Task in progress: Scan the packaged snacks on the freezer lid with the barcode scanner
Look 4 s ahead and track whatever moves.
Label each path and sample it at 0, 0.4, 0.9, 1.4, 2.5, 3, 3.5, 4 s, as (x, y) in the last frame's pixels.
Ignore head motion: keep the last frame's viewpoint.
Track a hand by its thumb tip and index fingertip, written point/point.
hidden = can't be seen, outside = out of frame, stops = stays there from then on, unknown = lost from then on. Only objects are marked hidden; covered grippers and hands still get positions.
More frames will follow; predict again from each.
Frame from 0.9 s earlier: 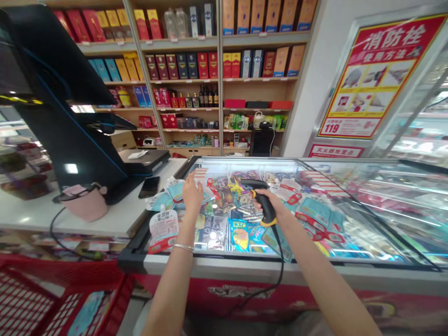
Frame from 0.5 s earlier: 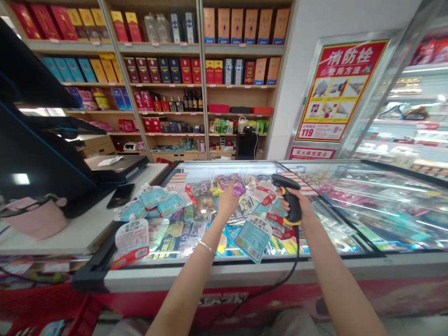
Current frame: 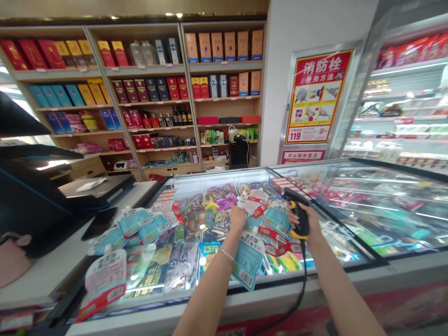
black and yellow barcode scanner: (300, 213) (299, 216) (292, 207) (233, 218) (205, 218) (188, 240) (193, 230) (283, 228)
white and red spouted pouch: (255, 203) (253, 201) (225, 202) (187, 199) (143, 200) (135, 217) (132, 216) (138, 215)
left hand: (243, 208)/(236, 204) (247, 209)/(242, 205) (223, 199)/(225, 199) (182, 200)/(185, 199) (138, 202)/(142, 201) (143, 216)/(145, 211) (146, 216)/(144, 211) (204, 202)/(203, 195)
right hand: (297, 204)/(291, 207) (295, 207)/(289, 207) (289, 199)/(283, 198) (223, 208)/(225, 215) (198, 209)/(196, 216) (182, 228)/(181, 235) (187, 220)/(185, 227) (277, 212)/(271, 218)

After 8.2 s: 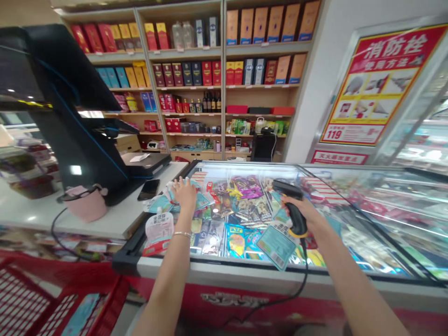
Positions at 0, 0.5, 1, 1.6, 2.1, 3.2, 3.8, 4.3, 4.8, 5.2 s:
black and yellow barcode scanner: hidden (342, 234) (343, 235) (331, 237) (311, 226) (243, 214) (312, 203) (358, 243) (359, 245) (335, 233)
teal spouted pouch: (277, 245) (277, 245) (272, 206) (261, 194) (248, 193) (186, 186) (182, 192) stops
teal spouted pouch: hidden hidden hidden (288, 219) (288, 219) (288, 219) (288, 219) (288, 219) (289, 219) (256, 185)
left hand: (193, 185)/(190, 180) (279, 231)/(268, 225) (268, 193)/(266, 197) (250, 182)/(250, 189) (234, 181)/(235, 189) (189, 191)/(185, 186) (217, 181)/(216, 178) (285, 214)/(274, 220) (285, 213)/(277, 216) (247, 184)/(247, 188)

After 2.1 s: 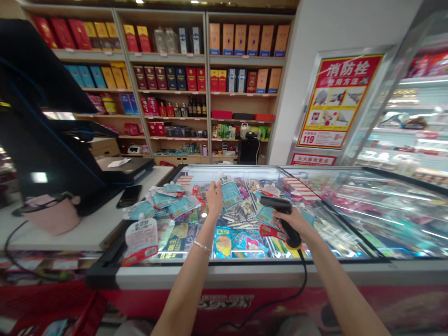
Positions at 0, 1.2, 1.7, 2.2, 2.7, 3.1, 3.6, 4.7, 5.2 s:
black and yellow barcode scanner: (285, 219) (227, 214) (286, 199) (323, 231) (324, 233) (304, 224) hidden (261, 218) (260, 217)
teal spouted pouch: (230, 193) (170, 190) (165, 196) stops
teal spouted pouch: (267, 216) (267, 216) (267, 216) (267, 216) (268, 215) (238, 186) (221, 179) (224, 180) (225, 180)
left hand: (218, 182)/(219, 190) (172, 195)/(169, 190) (201, 183)/(200, 180) (265, 211)/(256, 218) (265, 210)/(258, 213) (230, 185)/(230, 189) (214, 184)/(217, 183) (220, 185)/(220, 181) (220, 185)/(220, 181)
right hand: (270, 213)/(274, 215) (218, 207)/(221, 209) (276, 192)/(278, 194) (313, 220)/(317, 223) (314, 221)/(317, 225) (294, 213)/(296, 217) unknown

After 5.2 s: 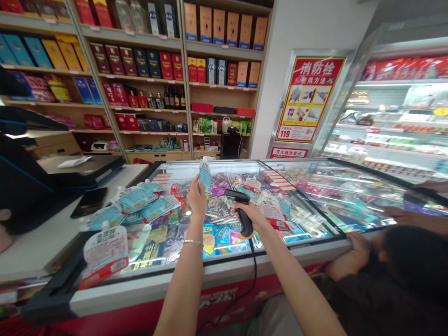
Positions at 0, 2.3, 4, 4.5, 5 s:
black and yellow barcode scanner: (242, 213) (278, 209) (276, 214) (222, 208) (186, 216)
teal spouted pouch: (205, 177) (139, 198) (139, 198) hidden hidden
white and red spouted pouch: hidden (248, 211) hidden (146, 174) (124, 196)
left hand: (200, 183)/(200, 178) (237, 203)/(233, 199) unknown
right hand: (233, 205)/(234, 207) (267, 200)/(268, 203) (266, 208)/(268, 210) (211, 201)/(213, 202) (175, 211)/(176, 213)

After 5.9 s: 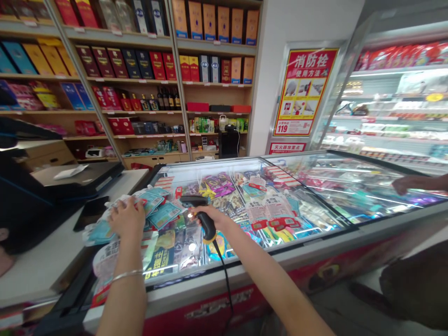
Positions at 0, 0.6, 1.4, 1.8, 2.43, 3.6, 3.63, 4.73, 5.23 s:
black and yellow barcode scanner: (203, 217) (284, 198) (294, 206) (288, 207) (275, 212) (214, 209) (209, 210) (219, 207) (299, 203)
white and red spouted pouch: (257, 215) (257, 215) (258, 222) (246, 202) (227, 193) (137, 196) (136, 199) (144, 207) (141, 208)
left hand: (141, 201)/(133, 197) (252, 203)/(240, 202) (261, 214)/(246, 205) (241, 195)/(233, 189) (219, 185)/(214, 183) (123, 195)/(111, 191) (124, 198)/(111, 193) (159, 201)/(154, 194) (237, 193)/(230, 183)
right hand: (191, 210)/(193, 213) (276, 189)/(276, 191) (288, 198)/(286, 201) (282, 199)/(279, 199) (265, 209)/(263, 209) (202, 203)/(204, 204) (197, 205)/(200, 205) (208, 204)/(209, 202) (286, 195)/(286, 193)

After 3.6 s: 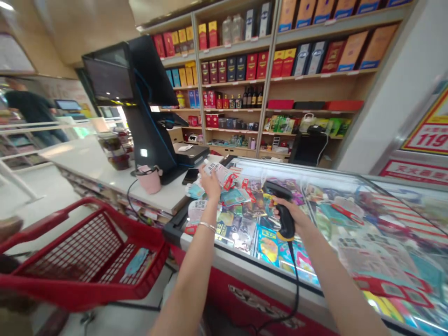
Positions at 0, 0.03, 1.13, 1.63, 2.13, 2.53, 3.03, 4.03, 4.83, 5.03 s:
black and yellow barcode scanner: (283, 210) (277, 209) (290, 211) outside outside outside (445, 292) (304, 220) (265, 219) (265, 217)
white and red spouted pouch: (220, 174) (218, 175) (221, 183) (219, 183) (219, 183) (219, 183) (219, 183) hidden hidden hidden
white and red spouted pouch: hidden hidden hidden (360, 263) (360, 263) (355, 260) (324, 217) (226, 175) (219, 178) (220, 177)
left hand: (213, 170)/(207, 164) (212, 172)/(206, 166) (232, 183)/(229, 176) (314, 206)/(306, 191) (361, 249)/(336, 237) (364, 246)/(350, 234) (313, 201)/(305, 198) (215, 172)/(209, 170) (213, 179)/(212, 174) (215, 179)/(213, 173)
right hand: (271, 199)/(272, 201) (266, 199)/(267, 200) (278, 202)/(279, 201) (415, 243)/(418, 240) unknown

